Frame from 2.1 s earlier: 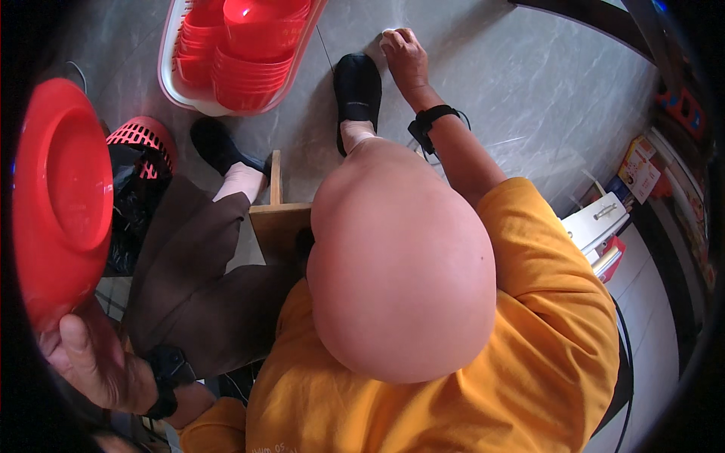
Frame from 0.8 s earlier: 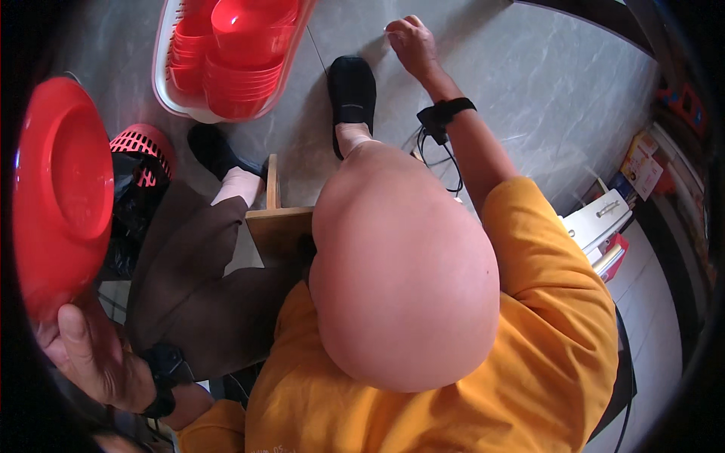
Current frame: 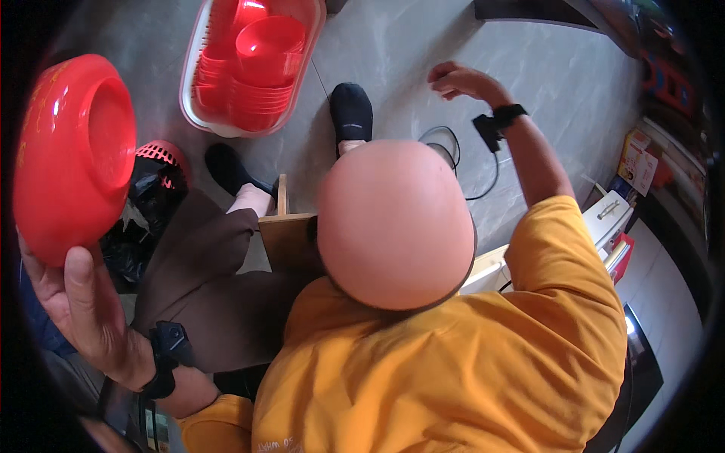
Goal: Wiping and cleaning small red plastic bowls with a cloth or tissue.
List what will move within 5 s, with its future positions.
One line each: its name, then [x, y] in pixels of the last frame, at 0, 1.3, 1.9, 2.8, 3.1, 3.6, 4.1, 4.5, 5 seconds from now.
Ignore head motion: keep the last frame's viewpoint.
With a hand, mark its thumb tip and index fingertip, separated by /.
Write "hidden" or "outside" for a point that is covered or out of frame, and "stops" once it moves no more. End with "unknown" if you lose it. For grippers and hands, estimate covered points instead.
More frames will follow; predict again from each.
small red plastic bowl: [75, 156] [77, 135] [67, 154] [67, 164] [70, 162] [73, 152] [66, 167] [73, 142] [77, 139]
small crumpled white tissue: hidden [380, 81] [395, 13] [402, 64] [383, 23] [394, 67] [390, 72] [392, 81] [410, 97]
left hand: [70, 257]/[47, 206] [65, 194]/[57, 161] [62, 223]/[47, 182] [64, 236]/[46, 196] [65, 231]/[47, 191] [62, 219]/[45, 183] [54, 243]/[41, 209] [54, 216]/[42, 181] [59, 209]/[48, 173]
right hand: [433, 87]/[430, 85] [382, 84]/[379, 83] [390, 15]/[390, 11] [404, 63]/[399, 63] [388, 19]/[382, 16] [399, 67]/[393, 64] [391, 71]/[388, 71] [393, 81]/[391, 79] [412, 99]/[411, 94]

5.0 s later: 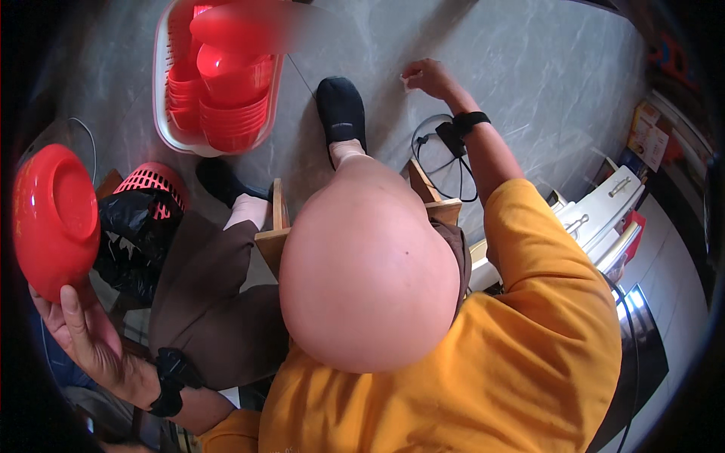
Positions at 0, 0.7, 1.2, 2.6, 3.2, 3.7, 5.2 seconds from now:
small red plastic bowl: [57, 221] [58, 210] [59, 239] [61, 238] [62, 226] [63, 210] outside
small crumpled white tissue: [406, 82] [392, 63] [428, 22] [434, 34] [411, 48] [390, 58] [147, 416]
left hand: [62, 295]/[42, 262] [60, 288]/[42, 252] [68, 315]/[50, 283] [71, 312]/[52, 281] [68, 299]/[49, 267] [65, 285]/[46, 249] outside
right hand: [407, 84]/[406, 78] [392, 64]/[394, 61] [426, 21]/[433, 18] [436, 27]/[434, 29] [414, 43]/[416, 42] [394, 55]/[393, 53] [137, 416]/[124, 429]

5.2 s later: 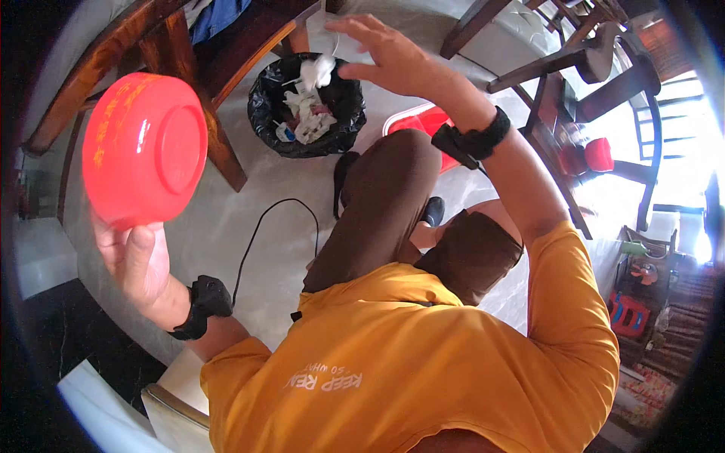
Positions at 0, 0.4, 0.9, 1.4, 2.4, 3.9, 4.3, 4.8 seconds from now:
small red plastic bowl: [144, 149] [308, 73] [567, 123] outside outside [498, 86] [499, 71] [506, 73]
white tissue sheet: hidden hidden hidden hidden hidden [510, 95] [512, 88] [495, 88]
left hand: [133, 237]/[106, 178] [285, 133]/[278, 96] [566, 122]/[566, 113] outside outside [524, 68]/[522, 62] [504, 39]/[504, 39] [496, 46]/[507, 71]
right hand: [345, 62]/[332, 25] [447, 55]/[439, 30] [592, 122]/[563, 122] outside unknown

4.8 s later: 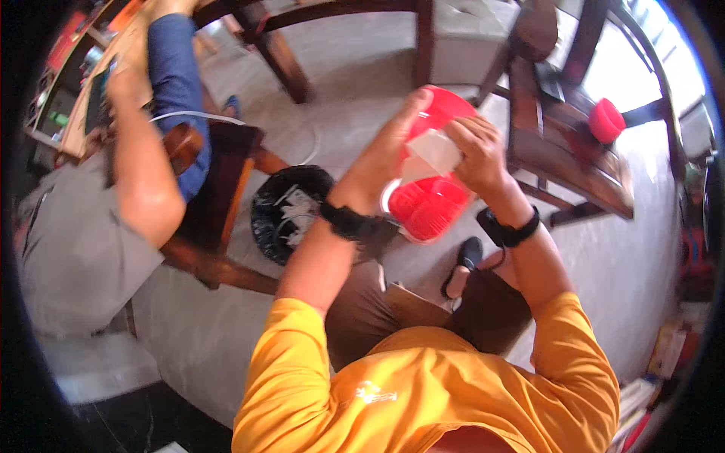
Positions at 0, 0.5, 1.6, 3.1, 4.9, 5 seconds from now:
small red plastic bowl: [439, 125] [437, 107] [443, 156] hidden [438, 122] [434, 119]
white tissue sheet: [428, 156] [441, 128] hidden hidden [435, 170] [435, 167]
left hand: [412, 101]/[441, 119] [427, 110]/[429, 77] [441, 127]/[449, 105] [452, 134]/[459, 104] [422, 114]/[420, 101] [418, 110]/[416, 98]
right hand: [448, 145]/[447, 131] [449, 118]/[455, 95] [485, 107]/[479, 100] unknown

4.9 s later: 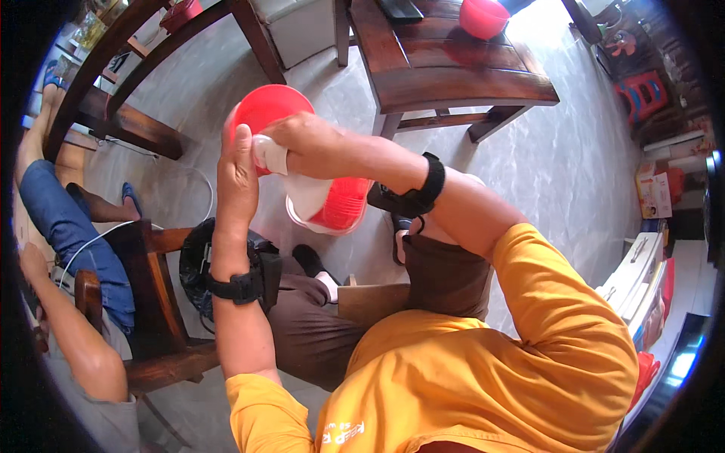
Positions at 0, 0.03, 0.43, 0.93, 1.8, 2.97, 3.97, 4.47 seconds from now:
small red plastic bowl: [270, 122] [265, 121] [241, 120] [239, 121] [251, 116] [245, 132] [214, 117] [216, 115]
white tissue sheet: [292, 176] [290, 173] [223, 303] [243, 319] [330, 371] outside [240, 79] [271, 194]
left hand: [244, 128]/[244, 110] [236, 127]/[238, 110] [212, 126]/[219, 112] [212, 127]/[212, 107] [227, 115]/[220, 96] [226, 133]/[214, 116] [191, 127]/[204, 106] [180, 130]/[191, 106]
right hand: [280, 155]/[272, 149] [282, 152]/[272, 147] [254, 284]/[246, 274] outside outside [398, 423]/[358, 427] [256, 35]/[241, 60] [331, 323]/[348, 310]

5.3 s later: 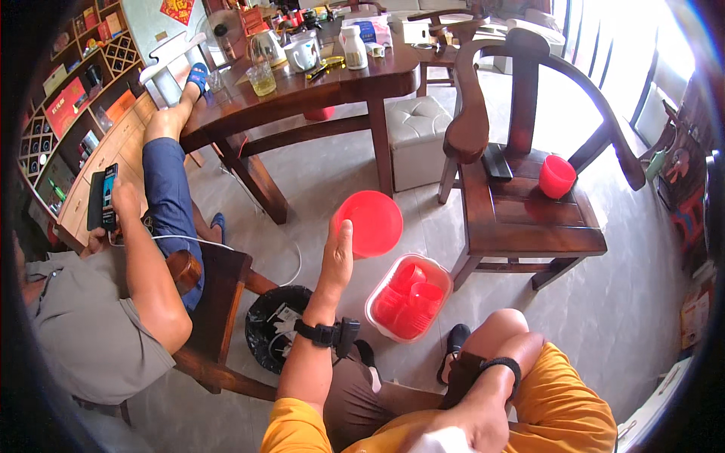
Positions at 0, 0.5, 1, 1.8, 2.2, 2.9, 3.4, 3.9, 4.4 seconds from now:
small red plastic bowl: [368, 224] [371, 225] [369, 226] [354, 217] [377, 228] [396, 235] [397, 234] [405, 235] [401, 244]
white tissue sheet: [442, 442] hidden hidden [394, 245] [414, 211] [390, 248] [391, 243] [386, 231] hidden
left hand: [344, 221]/[348, 207] [348, 222]/[353, 209] [348, 223]/[351, 210] [333, 229]/[347, 219] [355, 226]/[354, 207] [381, 235]/[375, 217] [383, 235]/[376, 217] [390, 239]/[382, 217] [385, 239]/[387, 225]
right hand: outside outside outside [411, 264]/[397, 233] [422, 218]/[414, 210] [391, 263]/[386, 256] [399, 261]/[384, 248] [392, 248]/[384, 236] [396, 252]/[392, 243]

